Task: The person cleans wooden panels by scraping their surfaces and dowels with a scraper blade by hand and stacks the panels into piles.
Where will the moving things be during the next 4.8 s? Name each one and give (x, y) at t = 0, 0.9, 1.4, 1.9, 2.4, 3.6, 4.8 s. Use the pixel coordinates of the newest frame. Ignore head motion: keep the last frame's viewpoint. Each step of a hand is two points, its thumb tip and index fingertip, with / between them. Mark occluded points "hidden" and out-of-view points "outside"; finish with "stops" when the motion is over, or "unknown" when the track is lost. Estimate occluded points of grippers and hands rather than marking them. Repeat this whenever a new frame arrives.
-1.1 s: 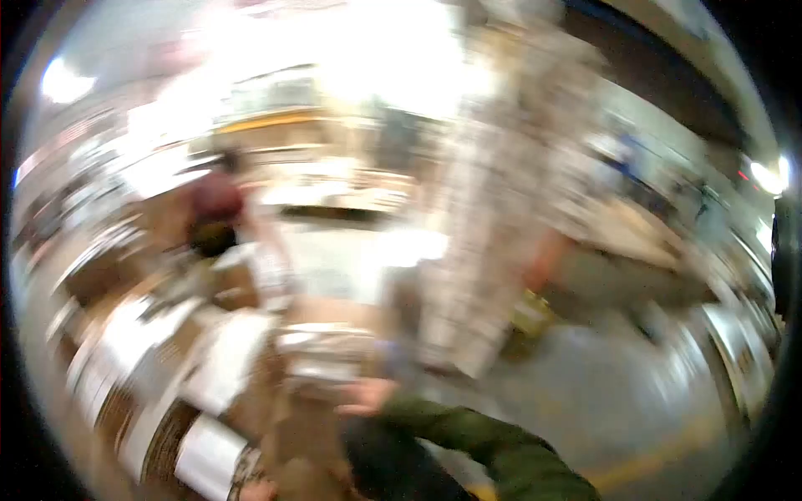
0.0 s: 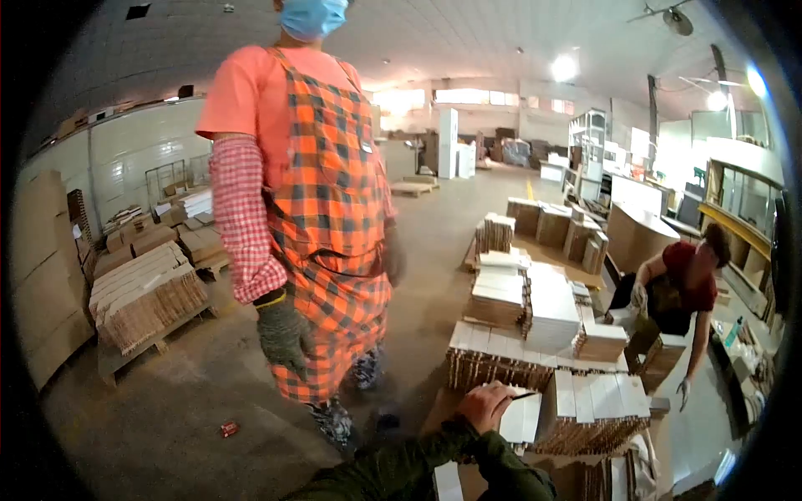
scraper blade: (521, 396) (478, 354) (484, 358) (493, 431) (489, 436) (459, 457) (490, 456)
white wooden panel with dowels: hidden (513, 399) (499, 415) (480, 475) (472, 470) (483, 475) (474, 475)
left hand: (511, 399)/(511, 393) (471, 358)/(472, 354) (471, 363)/(474, 358) (485, 434)/(491, 429) (483, 441)/(486, 436) (451, 462)/(453, 457) (477, 457)/(481, 454)
right hand: (441, 424)/(448, 407) (495, 392)/(519, 379) (506, 393)/(491, 394) (499, 467)/(483, 463) (493, 463)/(478, 456) (503, 465)/(479, 455) (500, 467)/(483, 457)

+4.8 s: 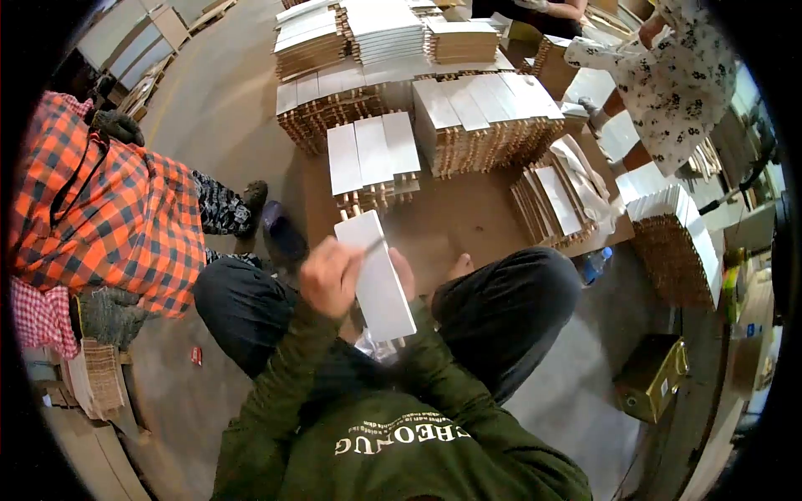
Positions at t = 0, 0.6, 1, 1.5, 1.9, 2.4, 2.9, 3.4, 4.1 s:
scraper blade: (371, 248) (354, 240) (341, 234) (337, 257) (334, 275) (350, 215) (349, 201) (357, 201) hidden
white wooden panel with dowels: (375, 278) (375, 290) (369, 291) (362, 287) (419, 243) (565, 140) (552, 183) (559, 193) (559, 193)
left hand: (356, 259)/(356, 253) (362, 263)/(368, 251) (331, 250)/(338, 237) (330, 243)/(333, 232) (321, 286)/(322, 273) (328, 223)/(331, 214) (326, 213)/(331, 201) (337, 212)/(342, 201) (323, 235)/(324, 237)
right hand: (402, 250)/(369, 250) (394, 264)/(360, 254) (392, 259)/(364, 253) (384, 260)/(356, 264) (444, 229)/(406, 219) (546, 154)/(578, 144) (549, 202)/(564, 193) (512, 208)/(529, 183) (326, 171)/(340, 135)

